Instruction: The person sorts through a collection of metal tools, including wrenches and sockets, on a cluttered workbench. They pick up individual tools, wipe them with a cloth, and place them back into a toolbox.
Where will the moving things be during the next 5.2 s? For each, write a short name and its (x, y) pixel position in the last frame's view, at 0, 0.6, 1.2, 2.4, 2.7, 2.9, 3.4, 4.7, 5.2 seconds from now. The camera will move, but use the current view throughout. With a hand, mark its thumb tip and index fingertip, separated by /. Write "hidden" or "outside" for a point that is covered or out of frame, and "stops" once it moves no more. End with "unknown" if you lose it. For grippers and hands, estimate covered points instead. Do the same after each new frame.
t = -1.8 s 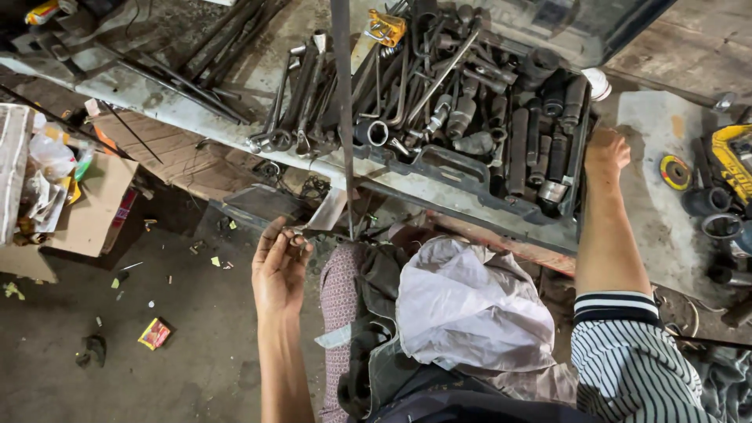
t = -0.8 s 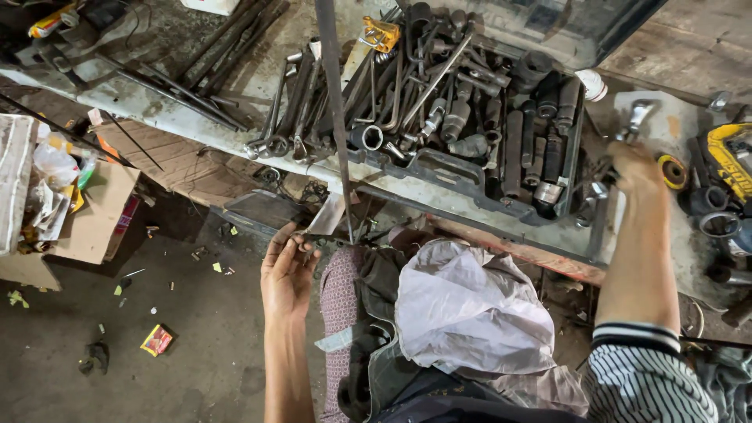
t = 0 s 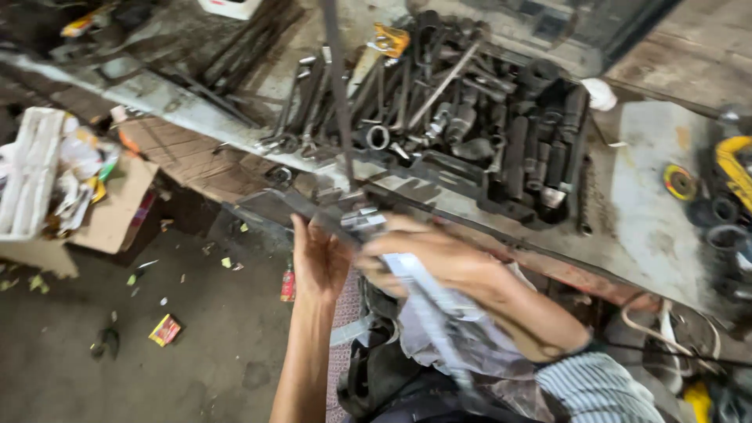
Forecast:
bunch of steel wrenches: (394, 258) (296, 188) (298, 208) (233, 249) (241, 251) (245, 246) (244, 241) (261, 243) (272, 245)
left hand: (292, 224)/(323, 212) (285, 186)/(270, 166) (301, 204)/(277, 190) (235, 240)/(224, 233) (251, 239)/(242, 232) (254, 235)/(246, 229) (256, 231)/(248, 221) (277, 234)/(267, 223) (300, 241)/(280, 227)
right hand: (363, 251)/(363, 234) (281, 161)/(289, 148) (283, 186)/(286, 178) (292, 153)/(284, 158) (263, 109)/(249, 96) (260, 111)/(253, 103) (273, 136)/(269, 130) (401, 75)/(409, 85) (379, 259)/(379, 255)

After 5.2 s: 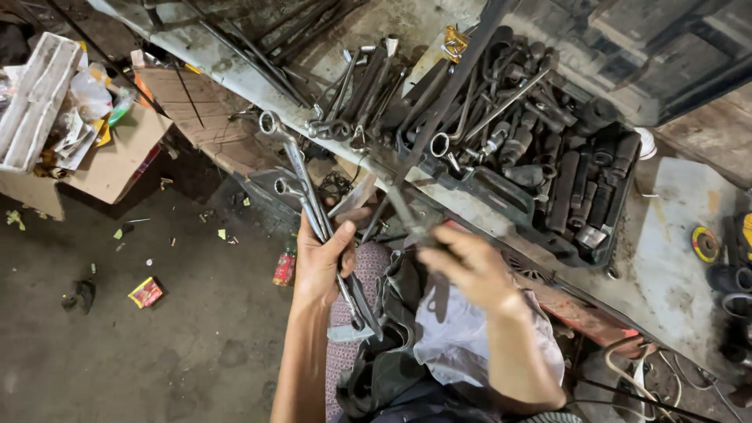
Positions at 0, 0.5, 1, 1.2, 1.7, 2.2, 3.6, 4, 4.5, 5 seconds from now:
bunch of steel wrenches: (317, 221) (300, 197) (295, 179) (279, 174) (292, 179) (292, 182) (277, 158) (292, 163) (270, 187) (272, 190)
left hand: (347, 223)/(328, 204) (332, 193)/(327, 194) (331, 174)/(324, 176) (299, 163)/(298, 161) (299, 173)/(305, 162) (297, 178)/(305, 167) (288, 155)/(294, 136) (296, 153)/(306, 133) (256, 155)/(272, 148) (255, 157)/(274, 143)
right hand: (424, 256)/(422, 252) (361, 217)/(357, 208) (343, 210)/(341, 203) (347, 118)/(343, 117) (383, 72)/(418, 69) (372, 76)/(413, 73) (348, 108)/(361, 95) (309, 212)/(310, 212) (313, 99)/(323, 112) (327, 141)/(341, 125)

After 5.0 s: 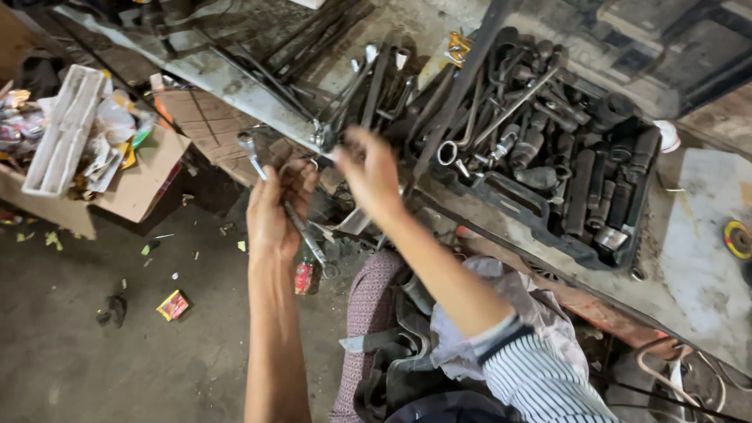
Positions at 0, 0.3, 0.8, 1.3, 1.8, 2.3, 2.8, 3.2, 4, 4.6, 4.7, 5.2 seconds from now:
bunch of steel wrenches: (282, 200) (308, 197) (314, 160) (319, 165) (340, 175) (349, 168) (337, 161) (340, 156) (337, 179) (290, 167) (277, 170) (291, 173)
short open-end spanner: hidden hidden hidden hidden (484, 212) (359, 163) (343, 157) (346, 154) (343, 172) (305, 171) (290, 172) (303, 176)
thin flat metal blade: hidden hidden hidden hidden hidden hidden hidden hidden (536, 218) (341, 201) (351, 165) (373, 103)
left hand: (263, 168)/(282, 154) (305, 181)/(318, 170) (325, 196)/(335, 192) (331, 190)/(343, 183) (345, 194)/(359, 190) (354, 202)/(359, 203) (340, 188)/(346, 179) (346, 182)/(351, 174) (357, 196)/(357, 195) (319, 194)/(318, 191) (305, 196)/(306, 192) (302, 200)/(313, 198)
right hand: (334, 148)/(348, 131) (324, 257)/(328, 245) (683, 227)/(684, 229) (678, 239)/(677, 247) (474, 223)/(485, 216) (345, 171)/(346, 159) (723, 185)/(725, 176) (686, 184)/(688, 185) (653, 319)/(641, 313) (373, 252)/(364, 249) (369, 209)/(359, 216) (390, 104)/(384, 106)

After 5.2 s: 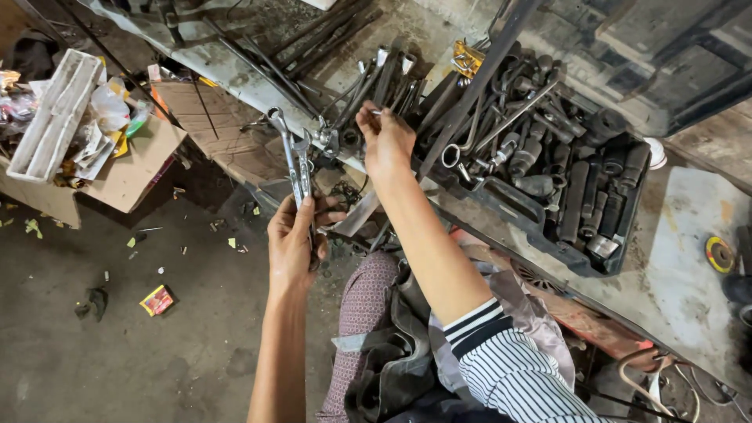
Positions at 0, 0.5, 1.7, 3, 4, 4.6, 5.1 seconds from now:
bunch of steel wrenches: (294, 170) (306, 163) (341, 108) hidden hidden hidden hidden
long silver ring wrench: (515, 116) (515, 116) (515, 116) (515, 116) (532, 106) (487, 35) (372, 78)
short open-end spanner: (305, 174) (319, 163) hidden hidden hidden hidden hidden
left hand: (303, 198)/(314, 196) (317, 195)/(321, 191) (354, 103)/(340, 82) (368, 129)/(348, 92) (333, 113)/(302, 100) (348, 124)/(321, 99) (357, 136)/(351, 111)
right hand: (391, 110)/(385, 111) (366, 155)/(395, 130) (348, 166)/(345, 152) (459, 227)/(454, 227) (505, 123)/(504, 133) (472, 36)/(468, 41) (367, 78)/(370, 88)

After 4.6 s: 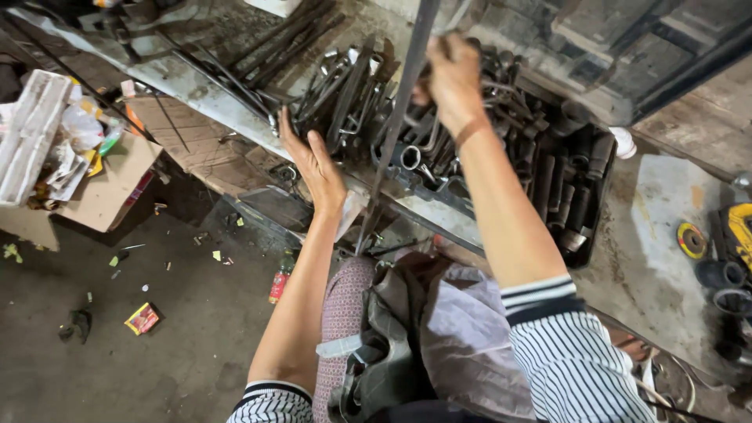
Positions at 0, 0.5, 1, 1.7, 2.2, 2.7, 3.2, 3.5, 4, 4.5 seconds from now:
pale lilac cloth: (476, 335) (476, 335) (476, 335) (476, 335) (476, 335) (476, 335) (476, 335) (476, 335) (476, 335) (496, 354)
long silver ring wrench: (444, 41) (340, 88) hidden hidden hidden hidden hidden hidden hidden hidden
L-shaped socket wrench: (450, 115) (450, 115) (450, 115) (450, 115) (458, 113) (465, 91) (343, 87) (352, 83) stops
left hand: (313, 135)/(286, 112) (325, 146)/(317, 123) (344, 139)/(328, 114) (322, 116)/(305, 103) (342, 146)/(311, 124) (342, 152)/(312, 129) (342, 152)/(308, 129) (344, 155)/(318, 126) (359, 124)/(355, 109) (328, 122)/(334, 117)
right hand: (429, 43)/(426, 48) (335, 89)/(340, 99) (363, 96)/(357, 95) (460, 120)/(462, 118) (445, 123)/(459, 129) (461, 78)/(470, 81) (343, 103)/(349, 108) (352, 103)/(353, 102) (460, 316)/(453, 304) (460, 331)/(468, 305)

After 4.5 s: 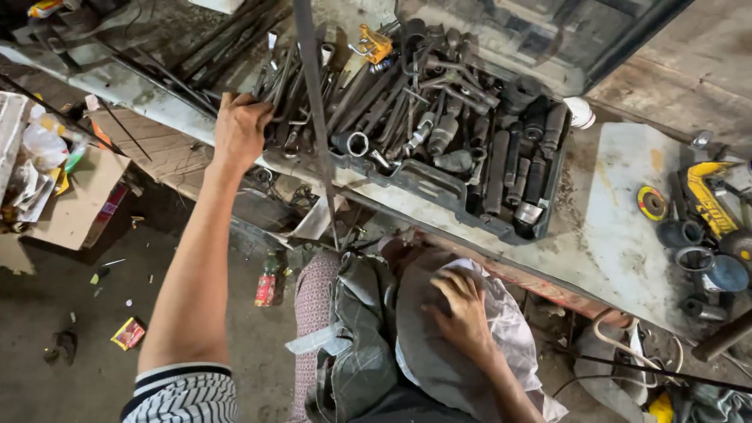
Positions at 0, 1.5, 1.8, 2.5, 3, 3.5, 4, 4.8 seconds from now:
hex key set in yellow holder: (375, 45) (375, 45) (375, 45) (375, 45) (393, 44) (438, 64) (429, 249) (375, 294)
grey-green checked rag: (355, 335) (349, 351) (362, 348) (387, 317) (389, 322) (382, 327) (401, 316) (382, 331)
pale lilac cloth: (468, 327) (488, 338) stops
left hand: (268, 114)/(274, 108) (259, 118)/(274, 107) (291, 176)/(286, 160) (344, 25)/(343, 22) (385, 34)/(363, 37) (425, 57)/(409, 44) (430, 249)/(409, 229) (385, 307)/(378, 284)
right hand: (426, 308)/(431, 282) (356, 336)/(359, 303) (385, 309)/(378, 292) (403, 285)/(391, 279) (399, 285)/(391, 283) (400, 281)/(388, 277) (441, 267)/(432, 263) (399, 265)/(391, 273)

